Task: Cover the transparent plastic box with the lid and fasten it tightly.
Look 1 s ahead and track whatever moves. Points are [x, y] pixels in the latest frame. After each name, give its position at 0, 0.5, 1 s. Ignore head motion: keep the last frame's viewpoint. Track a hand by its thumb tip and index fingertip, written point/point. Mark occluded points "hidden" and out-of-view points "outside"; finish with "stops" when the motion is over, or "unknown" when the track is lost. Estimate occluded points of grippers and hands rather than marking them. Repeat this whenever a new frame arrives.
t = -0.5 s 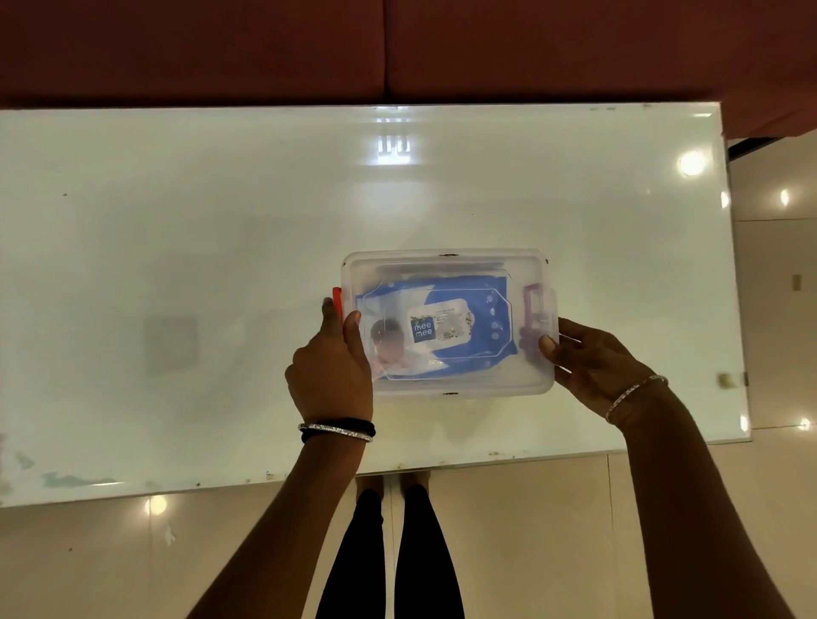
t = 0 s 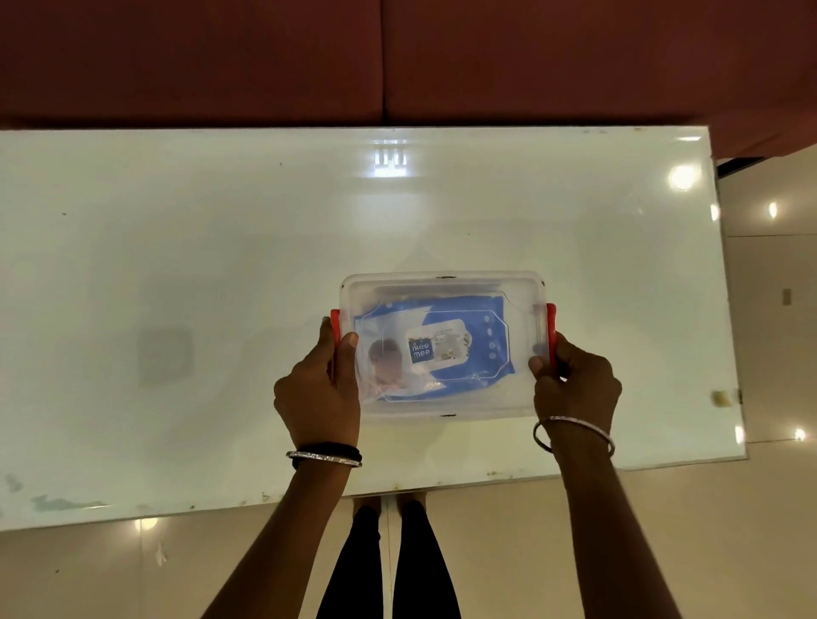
transparent lidded plastic box with red latches and wipes inside: [444, 345] [408, 281] [416, 285]
left hand: [350, 335]/[332, 316] [306, 276]/[284, 255] [317, 276]/[296, 254]
right hand: [538, 363]/[547, 335] [509, 291]/[521, 261] [506, 297]/[524, 273]

